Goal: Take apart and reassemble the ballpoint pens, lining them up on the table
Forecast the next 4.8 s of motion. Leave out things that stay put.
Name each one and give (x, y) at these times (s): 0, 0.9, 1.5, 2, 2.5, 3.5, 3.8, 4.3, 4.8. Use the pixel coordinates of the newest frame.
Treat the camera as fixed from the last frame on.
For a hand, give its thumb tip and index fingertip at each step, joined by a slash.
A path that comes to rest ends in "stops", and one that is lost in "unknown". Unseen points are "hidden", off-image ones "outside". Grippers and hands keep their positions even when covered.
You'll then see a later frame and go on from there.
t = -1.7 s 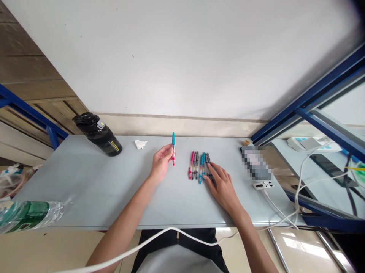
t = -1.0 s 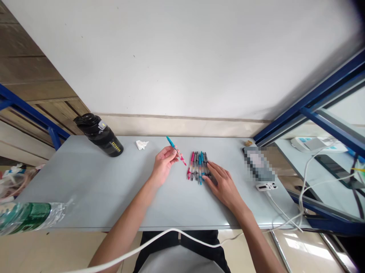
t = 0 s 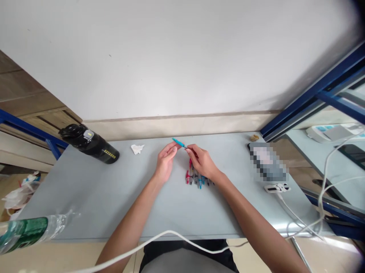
teal pen with pink tip: (185, 147) (182, 153) (179, 153) (178, 148) (179, 150) (185, 153) stops
left hand: (177, 148)/(179, 143) (177, 149)/(178, 147) (172, 146)/(170, 152) (161, 142)/(161, 146) (169, 144)/(169, 147) (180, 150)/(179, 149) stops

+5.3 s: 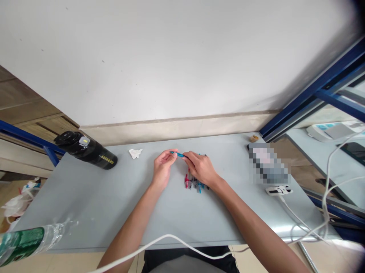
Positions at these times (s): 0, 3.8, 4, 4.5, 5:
teal pen with pink tip: (184, 155) (221, 153) (221, 170) (211, 170) (208, 169)
pink pen: (186, 180) (186, 180) (186, 180) (189, 173) (189, 171)
right hand: (185, 158)/(182, 158) (233, 154)/(221, 152) (218, 175)/(215, 161) (207, 190)/(209, 167) (208, 185)/(205, 166)

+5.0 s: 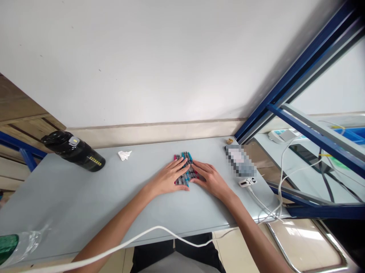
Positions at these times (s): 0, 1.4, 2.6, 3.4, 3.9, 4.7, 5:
pink pen: (176, 169) (174, 168) (174, 168) (174, 169) (165, 162) (156, 155) (165, 159)
gray pen: (179, 169) (162, 168) stops
left hand: (189, 190)/(191, 165) (144, 150)/(152, 151) (169, 167)/(173, 167) (173, 172)/(177, 167) (164, 165)/(166, 163) (158, 155)/(159, 155) (166, 161)/(167, 160)
right hand: (192, 181)/(189, 164) (200, 151)/(207, 161) (199, 152)/(206, 162) (206, 157)/(201, 158) (207, 164)/(203, 167) (206, 161)/(204, 162) (176, 158)/(172, 156)

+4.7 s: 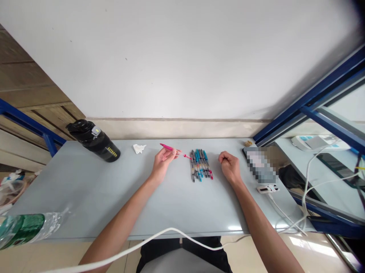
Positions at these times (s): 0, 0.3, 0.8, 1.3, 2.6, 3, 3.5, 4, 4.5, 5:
pink pen: (175, 152) (183, 156) (184, 156) (184, 157) (185, 155) (184, 156) (184, 155) (184, 155) (181, 154) (178, 149)
left hand: (176, 151)/(176, 152) (184, 158)/(184, 158) (176, 151)/(178, 148) (177, 152)/(177, 152) (179, 153)/(176, 156) (178, 153)/(175, 156) (178, 154)/(175, 155) (179, 153)/(178, 152) (169, 147)/(166, 154) (156, 141)/(156, 147)
right hand: (223, 162)/(221, 163) (195, 156)/(190, 154) (185, 159)/(181, 163) (184, 161)/(181, 164) (187, 159)/(185, 158) (186, 159)/(185, 158) (187, 158)/(185, 159) (187, 159)/(183, 158) (188, 158)/(184, 157) (193, 155)/(190, 156)

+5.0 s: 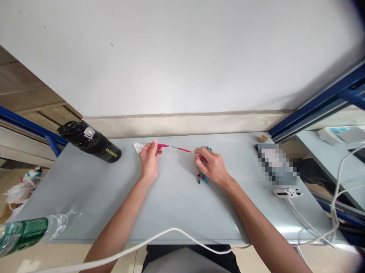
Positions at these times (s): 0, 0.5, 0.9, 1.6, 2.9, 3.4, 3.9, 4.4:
pink pen: (180, 149) (180, 151) (186, 158) (187, 157) (189, 156) stops
left hand: (156, 141)/(157, 146) (163, 143)/(163, 148) (180, 152)/(177, 153) (182, 155)/(181, 155) stops
right hand: (197, 155)/(195, 156) (195, 157)/(192, 157) (189, 162)/(187, 160) (190, 160)/(187, 159) (190, 159)/(188, 157) (190, 159)/(188, 157) (190, 160)/(188, 159) (191, 158)/(191, 156)

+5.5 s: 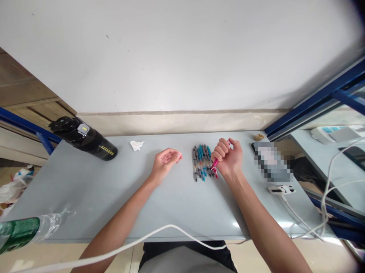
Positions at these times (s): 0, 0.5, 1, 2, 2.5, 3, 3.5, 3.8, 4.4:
pink pen: (221, 155) (217, 150) (178, 150) (156, 160) (156, 166) (156, 166) hidden hidden hidden
gray pen: (194, 165) (194, 165) (194, 165) (191, 164) (195, 148) (181, 159) (180, 157) stops
left hand: (180, 154)/(180, 157) (182, 156)/(182, 157) (173, 148)/(176, 150) (162, 149)/(153, 158) (162, 144)/(156, 154) (175, 149)/(180, 144) (176, 150)/(175, 146) (177, 151)/(174, 153) (179, 152)/(174, 152)
right hand: (229, 140)/(230, 150) (230, 134)/(230, 146) (195, 155)/(182, 154) (190, 161)/(195, 165) (198, 149)/(195, 152) (183, 156)/(180, 164) (183, 157)/(180, 167) (183, 156)/(181, 166) (185, 160)/(186, 163)

